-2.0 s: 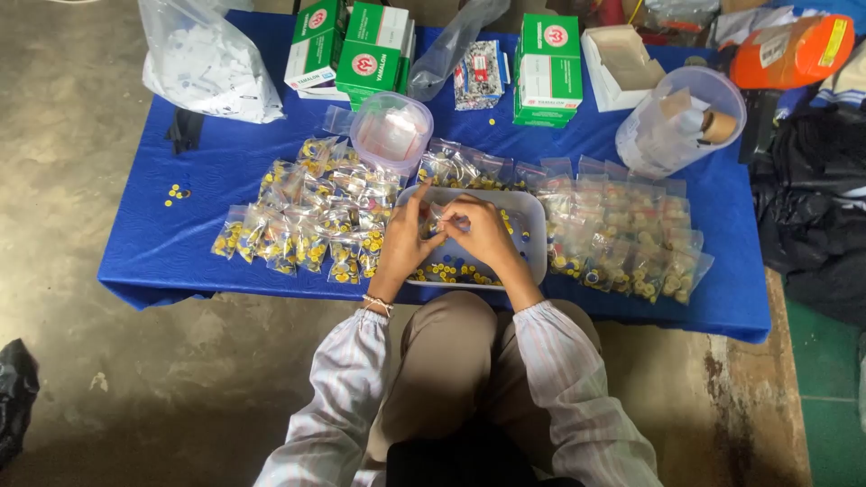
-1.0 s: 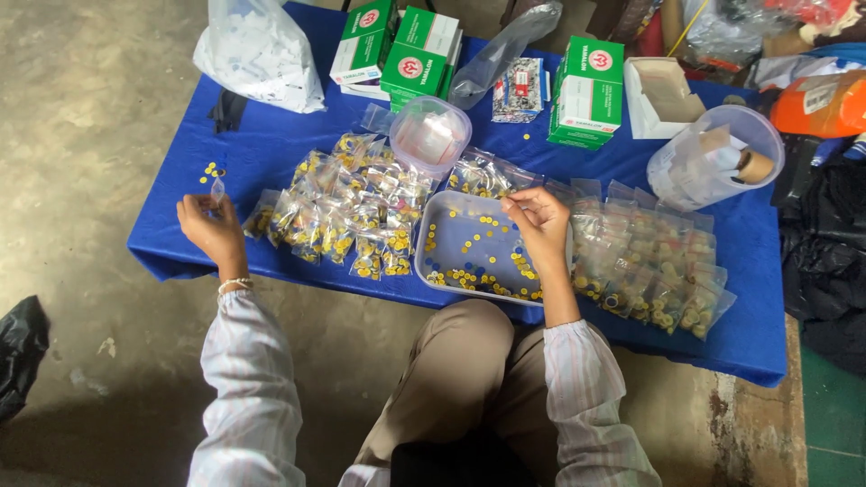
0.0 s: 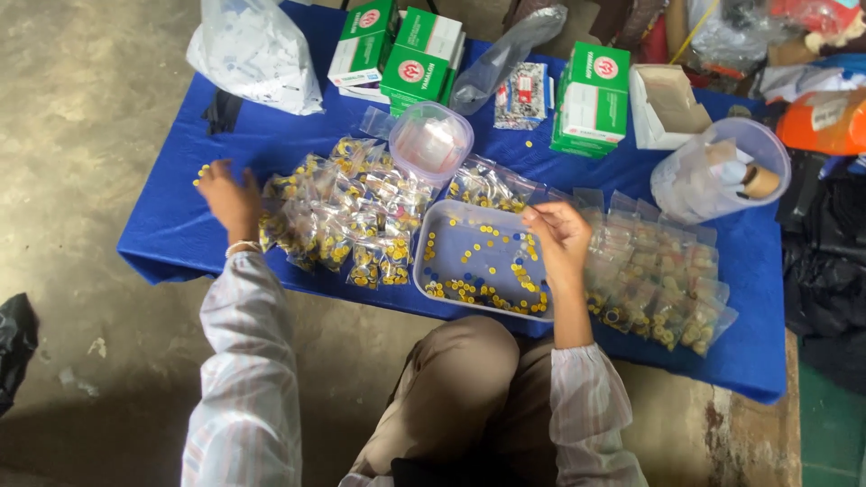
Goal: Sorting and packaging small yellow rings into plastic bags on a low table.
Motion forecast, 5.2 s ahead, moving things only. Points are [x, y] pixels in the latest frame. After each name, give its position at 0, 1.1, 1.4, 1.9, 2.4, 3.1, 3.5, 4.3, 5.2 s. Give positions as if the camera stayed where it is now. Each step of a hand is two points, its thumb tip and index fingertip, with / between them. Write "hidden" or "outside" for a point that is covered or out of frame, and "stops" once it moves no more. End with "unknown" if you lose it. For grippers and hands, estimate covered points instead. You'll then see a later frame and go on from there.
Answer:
small clear zip bag: hidden hidden hidden hidden hidden hidden [519, 205] [514, 229] [515, 221]
left hand: [248, 173]/[230, 164] [212, 187]/[207, 180] [307, 192]/[309, 179] [467, 267]/[473, 270] [478, 246]/[479, 241] [435, 142]/[427, 148] [508, 215]/[521, 205] [502, 229]/[507, 223] [516, 246]/[507, 246]
right hand: [526, 211]/[533, 206] [547, 204]/[547, 204] [547, 200]/[551, 201] [551, 197]/[553, 199] [568, 194]/[571, 197] [583, 190]/[585, 192] [518, 214]/[536, 178] [526, 226]/[525, 215] [547, 219]/[561, 234]

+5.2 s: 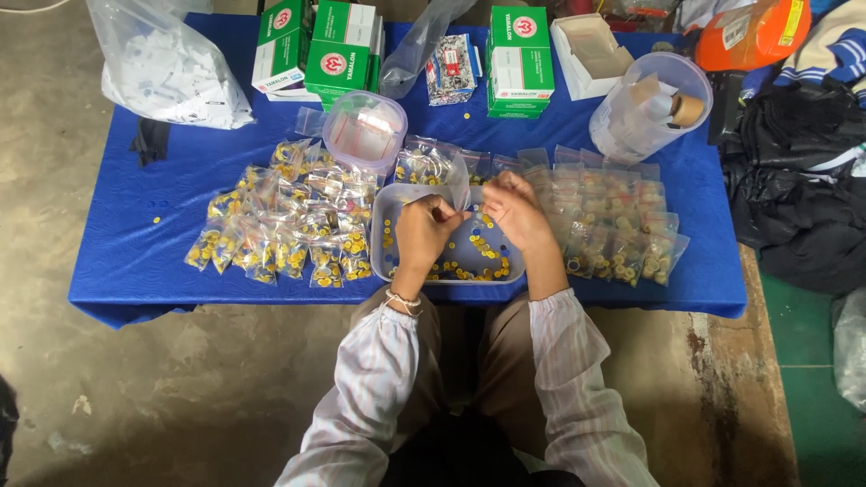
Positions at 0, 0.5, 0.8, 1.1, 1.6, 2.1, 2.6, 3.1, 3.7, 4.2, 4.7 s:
small clear zip bag: [459, 193] [454, 206] [449, 202] [446, 204] [449, 215] [452, 207] [443, 218] [439, 217] [419, 209] [422, 209] [431, 209]
left hand: [465, 218]/[455, 220] [463, 220]/[451, 226] [445, 205]/[435, 217] [453, 236]/[446, 173] [448, 229]/[441, 207] [449, 227]/[416, 158] [454, 236]/[447, 198] [446, 225]/[441, 195] [436, 220]/[419, 184] [439, 228]/[429, 186] [446, 225]/[437, 184]
right hand: [489, 186]/[505, 198] [458, 212]/[465, 202] [456, 209]/[461, 200] [458, 212]/[444, 212] [464, 212]/[448, 214] [478, 205]/[459, 207] [461, 218]/[446, 216] [452, 213]/[440, 204] [431, 268]/[438, 251] [436, 278]/[441, 277] [448, 278]/[443, 273]

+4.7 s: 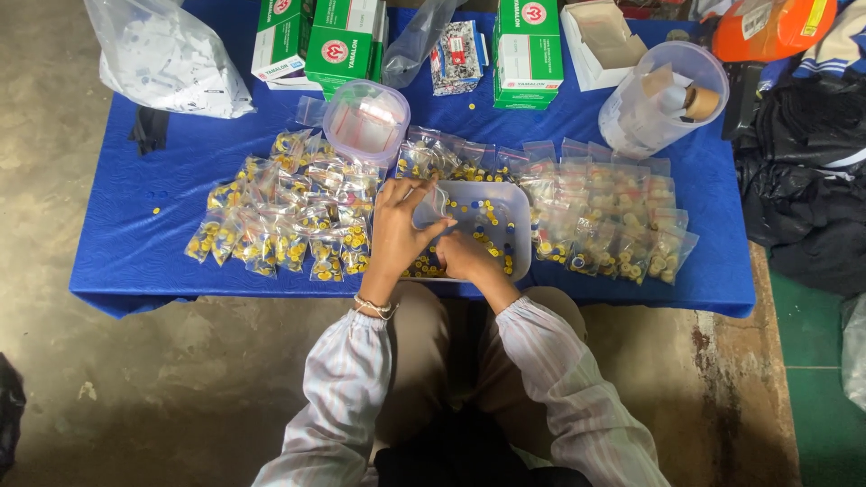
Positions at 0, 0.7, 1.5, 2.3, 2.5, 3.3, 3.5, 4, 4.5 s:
small clear zip bag: [432, 204] [402, 208] [435, 208] [428, 206] [428, 205] [428, 211] [428, 209] [424, 203] [423, 203]
left hand: [447, 221]/[438, 178] [425, 216]/[400, 189] [450, 221]/[437, 193] [441, 214]/[434, 193] [440, 214]/[432, 193] [439, 223]/[433, 197] [442, 219]/[434, 197] [439, 210]/[420, 196] [438, 214]/[420, 194]
right hand: [448, 273]/[444, 267] [468, 242]/[464, 232] [446, 208]/[443, 195] [437, 212]/[433, 203] [440, 207]/[435, 200] [436, 215]/[434, 203] [438, 214]/[433, 201] [461, 227]/[466, 226] [436, 265]/[447, 257]

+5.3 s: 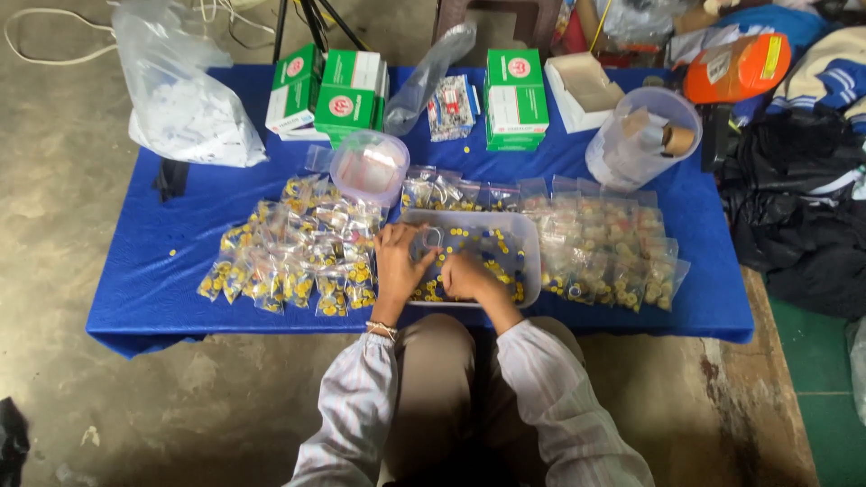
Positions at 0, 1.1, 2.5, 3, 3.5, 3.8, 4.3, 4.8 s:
small clear zip bag: [426, 242] [425, 237] [415, 232] [429, 246] [429, 252] [430, 249] [428, 247] [412, 232]
left hand: [436, 253]/[425, 233] [435, 247]/[422, 229] [431, 239]/[413, 220] [442, 259]/[430, 239] [442, 265]/[433, 246] [442, 261]/[432, 244] [441, 257]/[430, 242] [424, 236]/[409, 224]
right hand: [447, 291]/[442, 293] [450, 236]/[442, 226] [437, 300]/[435, 292] [454, 260]/[456, 250] [440, 256]/[441, 247] [443, 244]/[443, 238] [448, 238]/[437, 226] [414, 277]/[415, 263]

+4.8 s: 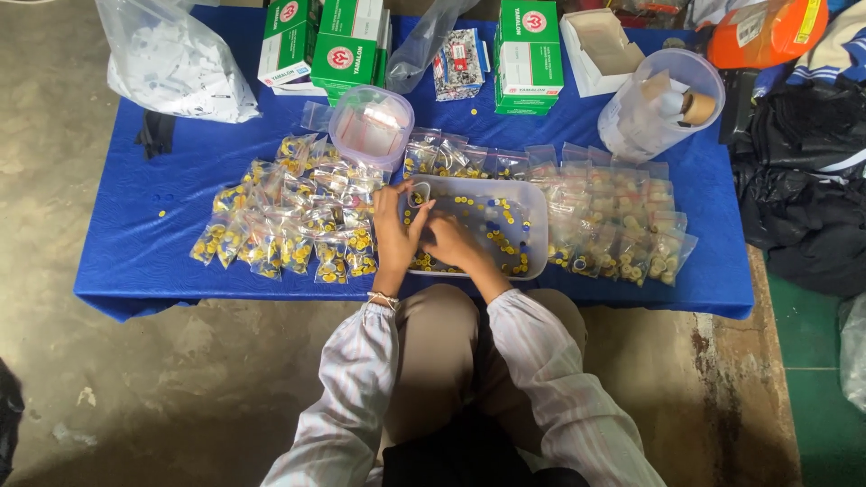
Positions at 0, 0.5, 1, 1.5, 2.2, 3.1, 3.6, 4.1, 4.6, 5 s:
small clear zip bag: [417, 196] [414, 192] [419, 195] [424, 198] [432, 212] stops
left hand: [430, 201]/[414, 188] [425, 199]/[408, 182] [430, 204]/[414, 186] [434, 207]/[419, 193] [442, 224]/[432, 205] stops
right hand: [416, 245]/[417, 230] [414, 249]/[410, 240] [428, 261]/[434, 251] [436, 266]/[441, 259] [461, 228]/[461, 216] [460, 207]/[448, 203] [446, 213]/[444, 207] [498, 194]/[488, 194] [495, 243]/[492, 252] [509, 243]/[512, 249]

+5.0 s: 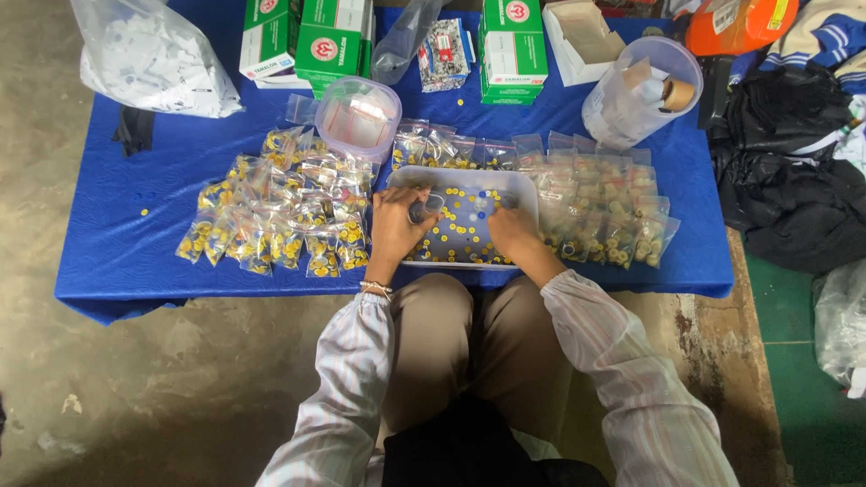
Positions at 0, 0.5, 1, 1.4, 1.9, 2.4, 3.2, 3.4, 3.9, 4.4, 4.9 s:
pinch of yellow rings: hidden hidden hidden [489, 230] [446, 191] [440, 190] [441, 192] [440, 191] [447, 192] [450, 190] hidden
left hand: [438, 218]/[425, 201] [437, 218]/[426, 201] [437, 219]/[426, 201] [437, 218]/[424, 203] [436, 221]/[428, 200] [435, 220]/[427, 194] [436, 218]/[426, 195] [434, 218]/[427, 194] [433, 217]/[426, 196] [432, 218]/[424, 197] [428, 204]/[419, 182]
right hand: [499, 232]/[502, 238] [488, 257]/[499, 247] [506, 259]/[506, 256] [485, 236]/[484, 225] [444, 194]/[443, 182] [440, 194]/[439, 181] [441, 193]/[438, 182] [439, 192]/[434, 183] [443, 191]/[432, 182] [439, 192]/[427, 185] [510, 218]/[541, 211]

